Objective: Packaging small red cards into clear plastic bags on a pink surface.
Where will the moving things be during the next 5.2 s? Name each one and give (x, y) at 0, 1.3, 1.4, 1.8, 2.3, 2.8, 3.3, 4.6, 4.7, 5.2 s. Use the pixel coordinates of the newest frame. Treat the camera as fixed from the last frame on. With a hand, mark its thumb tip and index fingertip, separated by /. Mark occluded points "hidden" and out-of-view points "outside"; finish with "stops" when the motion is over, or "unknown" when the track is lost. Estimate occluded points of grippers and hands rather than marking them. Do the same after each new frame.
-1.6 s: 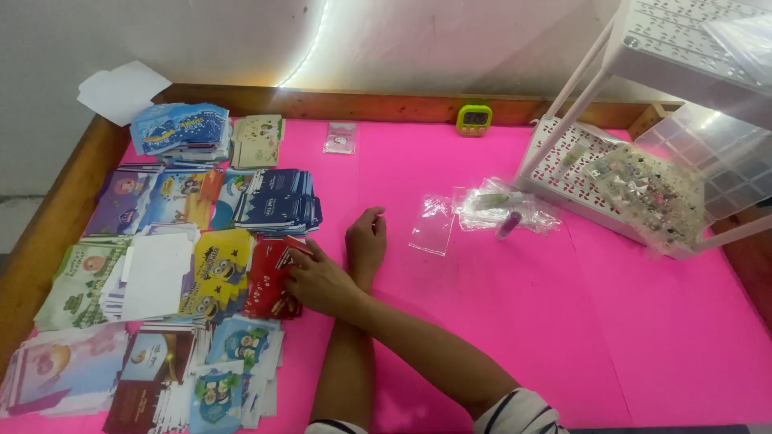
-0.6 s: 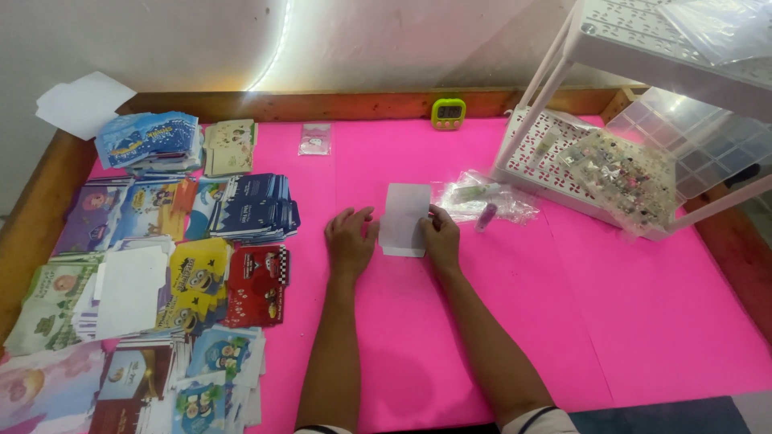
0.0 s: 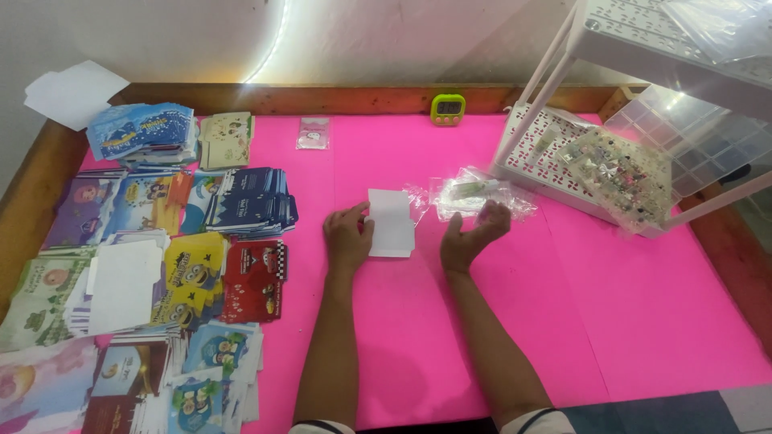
purple glue stick: (484, 217) (440, 227) (434, 221) (438, 214) (427, 215) (415, 216) (415, 223) (411, 240) (407, 239) (390, 243)
right hand: (463, 215)/(489, 202) (441, 223)/(434, 209) (427, 229)/(425, 208) (434, 218)/(448, 211) (414, 219)/(430, 204) (408, 224)/(416, 207) (408, 232)/(414, 216) (400, 253)/(410, 234) (393, 250)/(406, 232) (381, 252)/(391, 237)

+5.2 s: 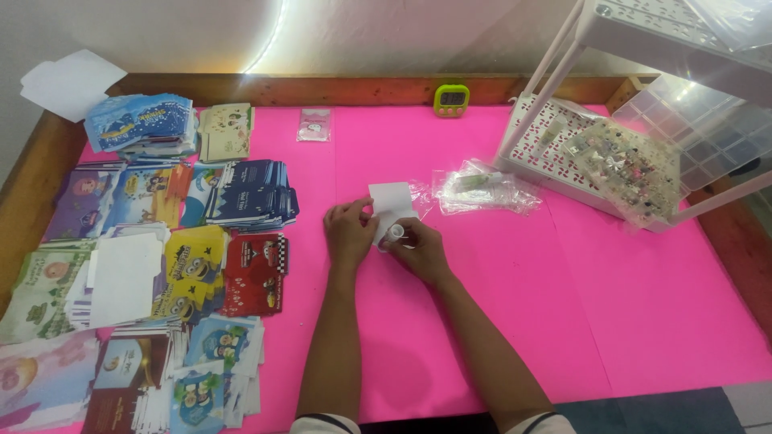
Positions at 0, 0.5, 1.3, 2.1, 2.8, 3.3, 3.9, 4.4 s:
red printed card envelope with white inside: (392, 213) (391, 213) (391, 217) (392, 218) (384, 207) (385, 235) (394, 232) (393, 230)
purple glue stick: (392, 236) (392, 235) (418, 229) (461, 220) (467, 216) stops
left hand: (374, 218)/(371, 202) (374, 218)/(372, 203) (373, 219)/(372, 204) (370, 219)/(373, 205) (360, 208)/(360, 188) (360, 218)/(366, 194) (373, 221)/(366, 190) (367, 222)/(347, 178)
right hand: (382, 246)/(393, 230) (385, 246)/(388, 228) (410, 242)/(415, 224) (456, 235)/(454, 220) (463, 216)/(477, 197) (408, 230)/(414, 201) (411, 222)/(434, 193) (408, 237)/(439, 198)

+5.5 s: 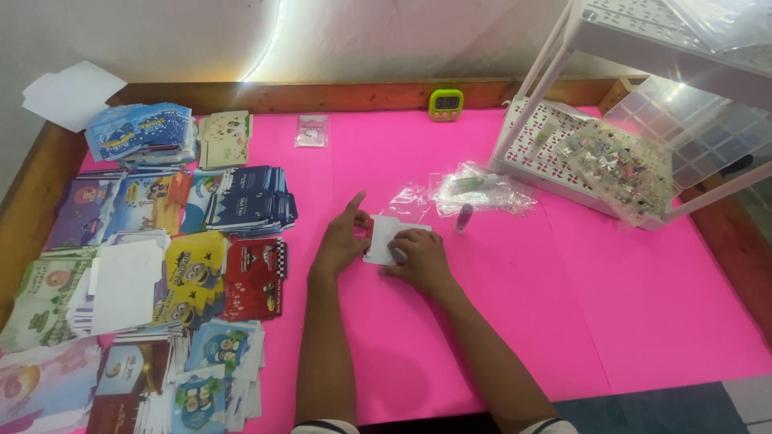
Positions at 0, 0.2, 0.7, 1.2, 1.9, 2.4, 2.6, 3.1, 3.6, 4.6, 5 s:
left hand: (363, 246)/(364, 194) (365, 247)/(361, 197) (373, 261)/(362, 207) (378, 261)/(364, 209) (374, 256)/(370, 248) (376, 260)/(371, 251) (376, 260)/(368, 255) (372, 264)/(368, 251) (373, 265)/(374, 236) stops
right hand: (383, 268)/(391, 247) (386, 264)/(391, 247) (387, 257)/(391, 251) (390, 254)/(393, 253) (386, 260)/(390, 258) (388, 258)/(389, 260) (391, 257)/(392, 258) (391, 256)/(393, 248) (392, 258)/(414, 231) (413, 260)/(421, 227) (404, 249)/(421, 217)

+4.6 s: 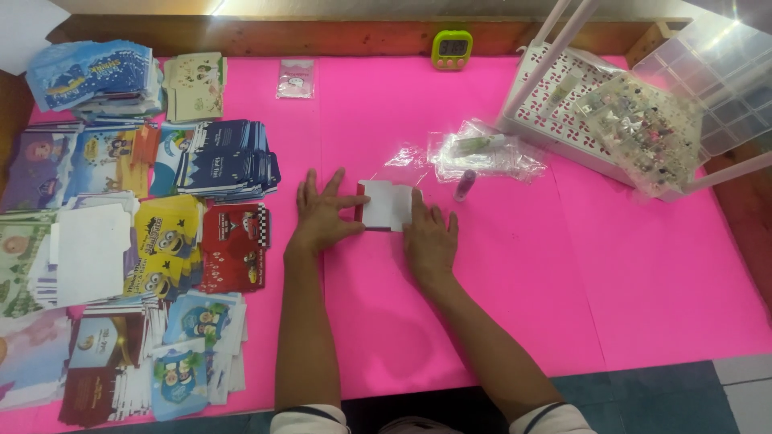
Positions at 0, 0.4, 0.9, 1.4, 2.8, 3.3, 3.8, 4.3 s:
red printed card envelope with white inside: (385, 205) (387, 204) (378, 203) (373, 202) (371, 203) (371, 212) (341, 168) (340, 167)
small clear plastic bag: (403, 169) (403, 169) (403, 169) (403, 169) (403, 169) (403, 169) (389, 184) (383, 195)
left hand: (365, 232)/(367, 202) (365, 232)/(367, 202) (367, 230)/(368, 200) (364, 229)/(359, 194) (363, 204)/(353, 179) (365, 204)/(357, 187) (325, 173)/(321, 169) (333, 183)/(337, 177)
right hand: (408, 226)/(417, 192) (398, 216)/(417, 182) (384, 230)/(377, 201) (379, 230)/(374, 230) (386, 209)/(385, 183) (391, 206)/(382, 185) (378, 219)/(385, 203) (407, 200)/(395, 206)

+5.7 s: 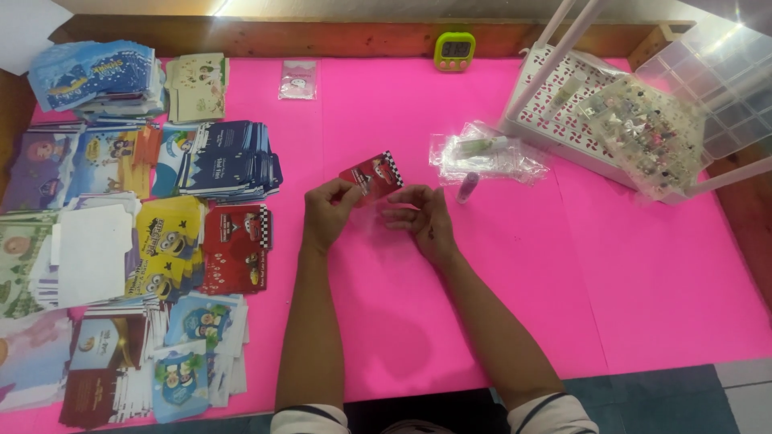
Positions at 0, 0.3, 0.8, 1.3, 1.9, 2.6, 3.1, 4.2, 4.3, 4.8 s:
red printed card envelope with white inside: (372, 180) (377, 184) (352, 177) (363, 192) (377, 195) (375, 194) (378, 200) (383, 200) (382, 201) (388, 194)
small clear plastic bag: (381, 221) (387, 237) (392, 235) (397, 236) (397, 229) (394, 230) (393, 231) (394, 228) (395, 225) (404, 223)
left hand: (359, 191)/(362, 197) (368, 196)/(368, 200) (343, 190)/(324, 158) (349, 186)/(348, 175) (365, 191)/(362, 181) (361, 191)/(358, 168) (370, 196)/(368, 184) (369, 187)/(371, 180) (366, 186)/(365, 171) (368, 190)/(365, 178)
right hand: (440, 187)/(402, 190) (380, 221)/(379, 212) (386, 218)/(388, 213) (393, 216)/(395, 210) (393, 212)/(391, 208) (395, 213)/(393, 210) (395, 210)/(394, 205) (400, 206)/(397, 200) (402, 205)/(398, 198) (418, 193)/(415, 187)

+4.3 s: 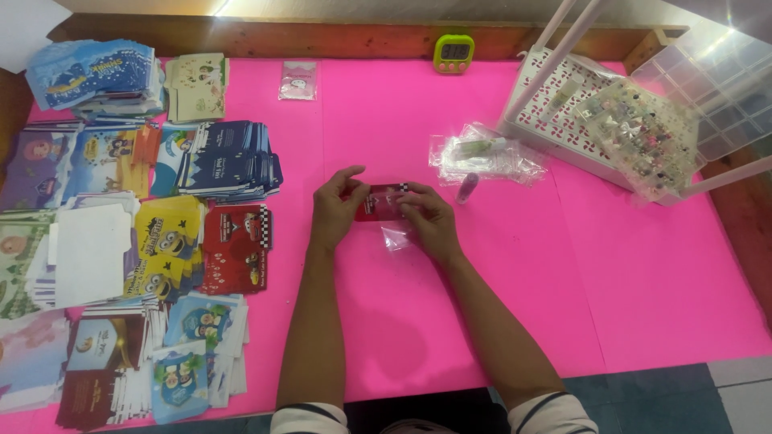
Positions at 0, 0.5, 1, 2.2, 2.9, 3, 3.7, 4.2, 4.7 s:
red printed card envelope with white inside: (381, 201) (387, 194) (382, 193) (352, 172) (357, 177) (359, 179) (375, 178) stops
small clear plastic bag: (394, 225) (403, 223) (404, 223) (403, 234) (413, 234) (412, 234) (418, 228) (411, 223) (408, 240)
left hand: (366, 187)/(364, 171) (367, 190)/(365, 179) (360, 185)/(354, 180) (331, 172)/(326, 167) (335, 174)/(331, 167) (338, 173)/(334, 167) (351, 176)/(346, 170) stops
right hand: (401, 205)/(398, 198) (417, 194)/(415, 188) (414, 192)/(412, 188) (399, 218)/(401, 212) (401, 216)/(405, 196) (400, 216)/(404, 196) (402, 206)/(403, 187) (398, 210)/(397, 198) (411, 216)/(407, 217)

